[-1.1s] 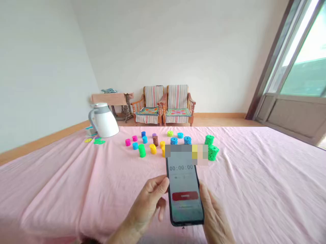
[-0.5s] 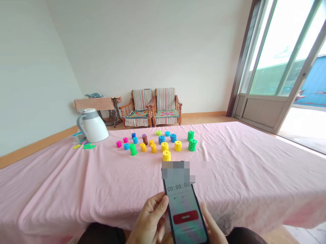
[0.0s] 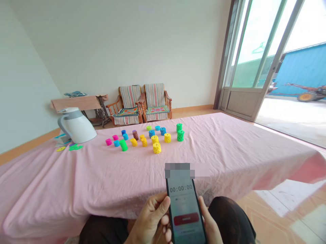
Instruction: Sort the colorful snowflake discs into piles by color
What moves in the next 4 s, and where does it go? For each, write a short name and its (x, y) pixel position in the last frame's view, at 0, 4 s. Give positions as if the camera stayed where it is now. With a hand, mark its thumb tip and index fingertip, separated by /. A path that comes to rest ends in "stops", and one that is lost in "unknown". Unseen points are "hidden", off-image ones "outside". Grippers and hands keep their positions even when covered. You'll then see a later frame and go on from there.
bunch of colorful snowflake discs: (148, 139) (141, 144)
left hand: (171, 198)/(175, 206) (116, 133)/(118, 134)
right hand: (196, 197)/(170, 216) (146, 130)/(148, 128)

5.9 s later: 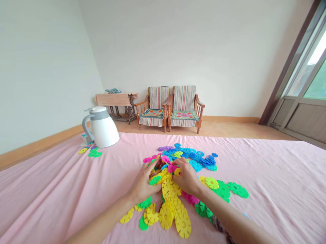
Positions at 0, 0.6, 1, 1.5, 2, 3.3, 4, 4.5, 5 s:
bunch of colorful snowflake discs: (174, 186) (191, 187) (189, 185) (174, 183) (177, 185) (182, 189) (181, 191) (180, 186) (178, 191)
left hand: (160, 185)/(161, 158) (210, 212)/(208, 177) (185, 216)/(191, 191) (157, 160)/(156, 151) (176, 152)/(175, 148) (145, 216)/(147, 167) (176, 170)/(175, 152) (163, 163)/(162, 147) (170, 186)/(171, 154)
right hand: (177, 177)/(172, 168) (227, 186)/(221, 170) (219, 222)/(214, 176) (179, 192)/(173, 169) (174, 154)/(175, 148) outside/(226, 191) (178, 167)/(177, 151) (182, 154)/(182, 146) (180, 177)/(174, 157)

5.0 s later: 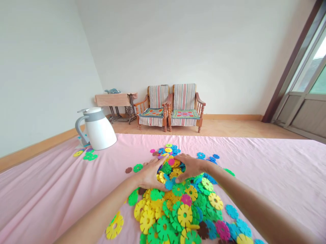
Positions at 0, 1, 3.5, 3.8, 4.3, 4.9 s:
bunch of colorful snowflake discs: (176, 198) (186, 197) (178, 202) (180, 197) (187, 190) (179, 188)
left hand: (167, 193)/(168, 157) outside/(198, 219) (140, 234)/(144, 181) (169, 208)/(172, 171) (226, 224)/(225, 185) (158, 188)/(163, 177)
right hand: (178, 182)/(172, 159) (230, 228)/(214, 176) outside/(222, 199) (201, 205)/(195, 179) (238, 175)/(233, 169) (188, 193)/(184, 179)

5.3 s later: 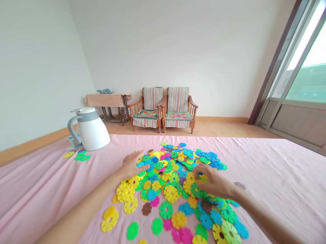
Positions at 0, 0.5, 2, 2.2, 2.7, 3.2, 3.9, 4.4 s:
bunch of colorful snowflake discs: (172, 186) (175, 187) (184, 188) (191, 193) (187, 192) (184, 192) (192, 190) (188, 194)
left hand: (149, 165)/(146, 151) (167, 170)/(167, 153) (185, 190)/(187, 168) (196, 173)/(196, 161) (179, 158)/(177, 156) (140, 163)/(138, 158) (177, 144)/(177, 145) (187, 154)/(188, 156)
right hand: (200, 183)/(196, 180) (180, 166)/(181, 152) (195, 184)/(191, 169) (211, 168)/(206, 164) (204, 171)/(207, 160) (197, 156)/(202, 149) (222, 169)/(215, 164) (205, 173)/(196, 162)

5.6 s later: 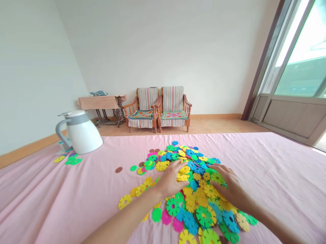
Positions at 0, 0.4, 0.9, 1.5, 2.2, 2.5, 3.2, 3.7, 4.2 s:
bunch of colorful snowflake discs: (188, 190) (184, 183) (173, 177) (162, 178) (142, 178) (141, 177) (136, 180) stops
left hand: (188, 183)/(188, 162) outside/(258, 238) (187, 212)/(190, 200) (172, 231)/(176, 197) (176, 205)/(182, 195) (134, 190)/(141, 184) (155, 214)/(162, 220) (168, 238)/(170, 224) (157, 211)/(155, 222)
right hand: (212, 180)/(208, 170) (249, 216)/(236, 178) (197, 193)/(191, 170) (191, 152)/(194, 148) (160, 166)/(163, 159) (159, 176)/(158, 168) (197, 202)/(188, 183) (202, 161)/(203, 156) (167, 146)/(169, 142)

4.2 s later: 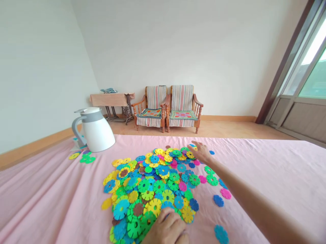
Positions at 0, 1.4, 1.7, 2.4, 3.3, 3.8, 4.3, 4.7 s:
bunch of colorful snowflake discs: (153, 184) (150, 191) (151, 183) (150, 184) (154, 196) (146, 189) (148, 193) (147, 193)
green snowflake disc: hidden hidden hidden (190, 170) (237, 168) (223, 157) stops
left hand: (184, 229)/(181, 241) (208, 235)/(206, 233) (175, 215)/(179, 213) (177, 220)/(179, 209) (239, 213)/(238, 197) (193, 201)/(197, 188) (180, 227)/(189, 206) (178, 228)/(188, 206)
right hand: (186, 150)/(186, 146) (201, 152)/(202, 148) (185, 175)/(183, 175) (187, 172)/(188, 173) (236, 165)/(236, 169) (222, 155)/(223, 153) (205, 165)/(205, 162) (182, 171)/(177, 164)

